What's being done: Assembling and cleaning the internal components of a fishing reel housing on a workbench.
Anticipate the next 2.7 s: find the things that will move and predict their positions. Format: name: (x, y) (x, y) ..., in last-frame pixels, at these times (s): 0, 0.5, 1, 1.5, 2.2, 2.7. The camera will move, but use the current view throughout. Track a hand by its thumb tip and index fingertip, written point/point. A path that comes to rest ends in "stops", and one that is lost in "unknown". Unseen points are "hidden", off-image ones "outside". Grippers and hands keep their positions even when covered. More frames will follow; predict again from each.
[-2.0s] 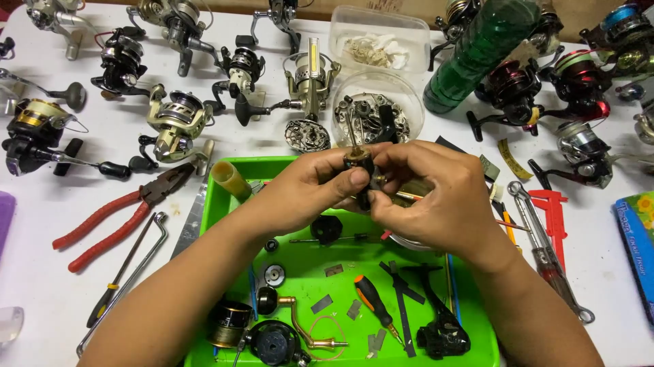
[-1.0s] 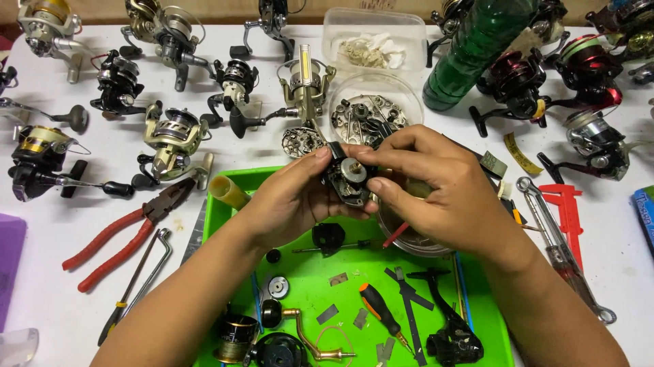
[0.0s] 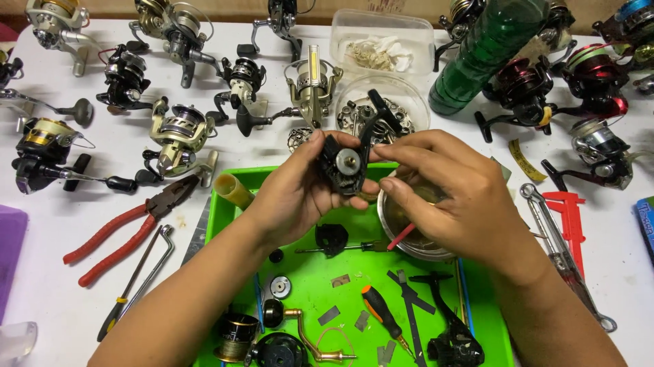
black fishing reel housing: (346, 163) (328, 144) (320, 141) (307, 138) (276, 124) (261, 121)
thin metal reel main shaft: (310, 124) (281, 113) (269, 113) hidden hidden hidden
left hand: (319, 136)/(356, 146) (301, 124)/(330, 119) (297, 125)/(319, 108) (275, 122)/(307, 120) (239, 118)/(277, 104) (223, 115)/(254, 88)
right hand: (384, 185)/(377, 150) (396, 181)/(391, 147) (408, 173)/(407, 150) (444, 258)/(435, 230) (611, 219)/(626, 193) (389, 42)/(377, 34)

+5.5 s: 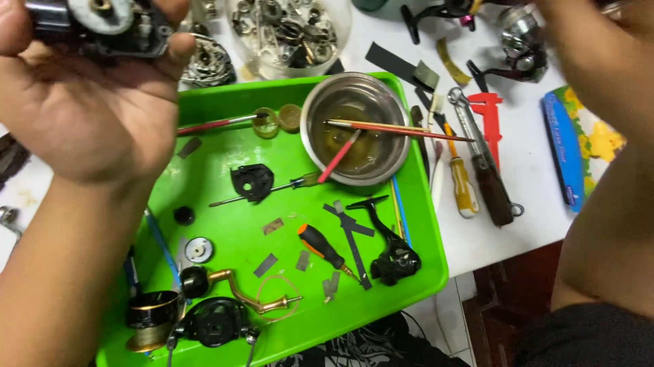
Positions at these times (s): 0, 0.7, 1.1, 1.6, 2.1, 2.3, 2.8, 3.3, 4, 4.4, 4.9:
black fishing reel housing: (102, 22) (95, 32) (149, 43) (178, 61) (180, 61) (182, 62) (182, 62) (185, 65) (184, 61) (190, 64) (192, 74)
yellow-handled screwdriver: (459, 170) (463, 163) (511, 155) (239, 104) (234, 98) (231, 97) (233, 92) (231, 92) (241, 90) (250, 93) (231, 108)
thin metal reel main shaft: hidden hidden outside (83, 7) (91, 9) (94, 8) (105, 11) (115, 12) (102, 8) (112, 12) (122, 22)
left hand: (15, 9)/outside outside outside (145, 3)/outside (149, 4)/(197, 3) (154, 5)/(197, 3) (161, 9)/(196, 1) (168, 14)/(198, 5) (156, 9)/(198, 3) (163, 15)/(202, 3) (187, 23)/(201, 9)

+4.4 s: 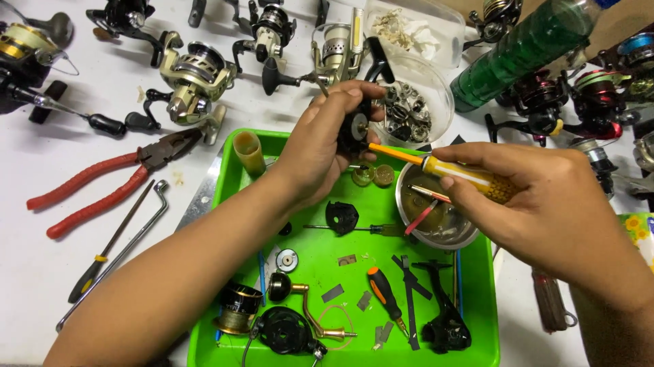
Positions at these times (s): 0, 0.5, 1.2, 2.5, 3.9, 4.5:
black fishing reel housing: (355, 128) (355, 135) (351, 128) (343, 127) (338, 116) (336, 116)
yellow-handled screwdriver: (436, 167) (426, 173) (404, 166) (403, 147) (419, 73) (417, 82)
thin metal reel main shaft: (323, 87) (327, 94) (329, 95) (322, 88) (297, 73) (294, 74)
left hand: (355, 97)/(379, 95) (370, 105)/(379, 99) (366, 107)/(378, 96) (351, 96)/(367, 89) (325, 73)/(355, 82) (323, 73)/(355, 81)
right hand: (455, 186)/(440, 159) (435, 195)/(422, 165) (411, 188)/(405, 158) (421, 159)/(412, 142) (427, 60)/(422, 2) (431, 43)/(424, 13)

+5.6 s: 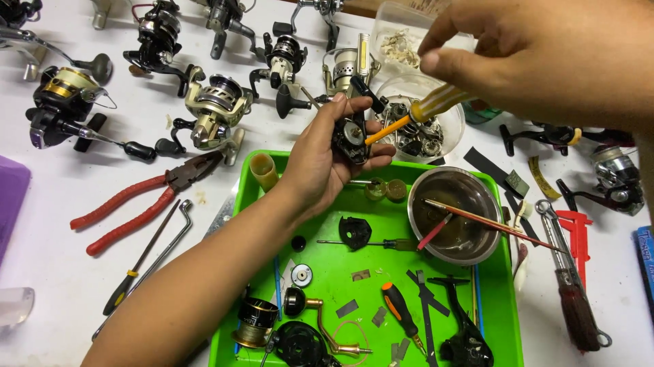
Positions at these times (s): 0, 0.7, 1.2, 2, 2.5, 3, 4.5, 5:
black fishing reel housing: (350, 137) (350, 137) (351, 137) (355, 134) (355, 135) (356, 135) (371, 154) (386, 169)
yellow-handled screwdriver: (424, 110) (422, 109) (427, 105) (436, 123) (435, 124) (446, 127) (533, 225) (531, 228)
thin metal reel main shaft: (311, 99) (310, 100) (312, 98) (315, 96) (316, 96) (314, 97) (338, 112) (365, 137)
left hand: (337, 98)/(368, 103) (340, 99)/(368, 103) (341, 97)/(368, 101) (343, 96)/(370, 100) (347, 97)/(370, 100) (344, 97)/(373, 98) (389, 143)/(393, 118) (421, 201)/(420, 150)
right hand: (427, 66)/(430, 66) (426, 68)/(425, 64) (434, 98)/(419, 54) (443, 111)/(446, 104) (457, 125)/(435, 109) (479, 123)/(463, 121) (534, 237)/(535, 215) (533, 241)/(534, 221)

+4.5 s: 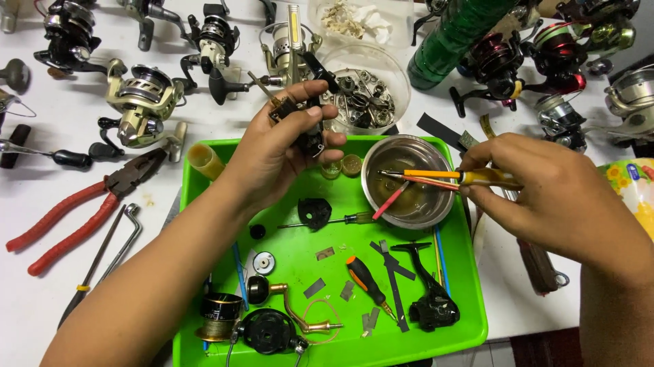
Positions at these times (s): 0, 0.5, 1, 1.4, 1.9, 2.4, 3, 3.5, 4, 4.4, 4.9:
black fishing reel housing: (305, 127) (319, 141) (329, 154) (321, 142) (317, 138) (316, 136) (313, 136) (307, 132) (310, 133) stops
yellow-handled screwdriver: (468, 177) (467, 181) (453, 188) (463, 185) (531, 282) (496, 234) (495, 241) (493, 252) stops
thin metal reel main shaft: (262, 88) (292, 111) (307, 123) (293, 113) (281, 103) (274, 99) (274, 100) (269, 97) stops
tiny screw: (380, 172) (379, 169) (371, 184) hidden hidden hidden (355, 160) hidden hidden hidden hidden
left hand: (318, 114)/(323, 89) (357, 168)/(353, 118) (367, 185)/(364, 130) (358, 171)/(357, 119) (351, 164)/(347, 111) (348, 163)/(341, 108) (347, 160)/(339, 106) (338, 140)/(334, 100) (319, 120)/(329, 95) stops
right hand: (472, 189)/(470, 168) (472, 194)/(471, 174) (454, 202)/(454, 178) (463, 200)/(467, 179) (524, 292)/(524, 271) (490, 240)/(501, 228) (362, 164)/(361, 151) (390, 160)/(392, 156) (403, 151)/(397, 145) (331, 167)/(333, 155) (396, 131)/(393, 124)

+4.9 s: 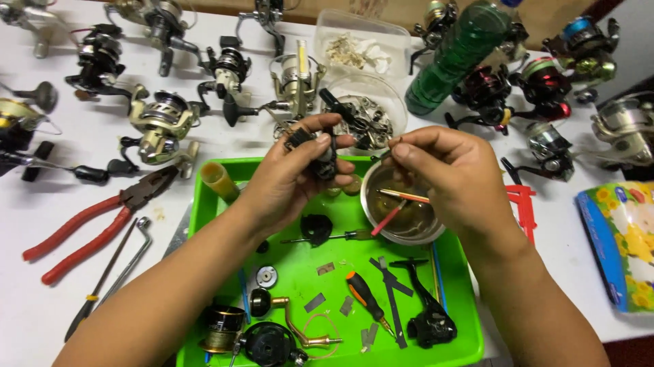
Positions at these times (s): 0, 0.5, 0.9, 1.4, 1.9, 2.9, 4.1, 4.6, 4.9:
black fishing reel housing: (319, 153) (315, 152) (314, 149) (331, 161) (338, 173) (337, 188) (331, 178) (312, 147) (309, 144)
thin metal reel main shaft: (278, 120) (272, 119) (272, 119) (288, 126) (310, 134) (323, 140) (443, 34) (392, 165) (389, 173)
small metal retaining clip: (378, 157) (406, 158) (411, 165) hidden hidden hidden hidden hidden hidden
left hand: (326, 141)/(336, 121) (324, 141)/(327, 114) (294, 116)/(328, 106) (317, 136)/(344, 116) (338, 154)/(351, 128) (341, 158)/(363, 163) (334, 158)/(353, 150) (299, 123)/(321, 109) (294, 120)/(317, 105)
right hand: (395, 154)/(392, 146) (414, 159)/(410, 157) (417, 170)/(415, 163) (373, 175)/(371, 149) (342, 183)/(341, 157) (318, 117)/(324, 128) (447, 17)/(442, 23) (392, 159)/(389, 156) (387, 162)/(386, 157)

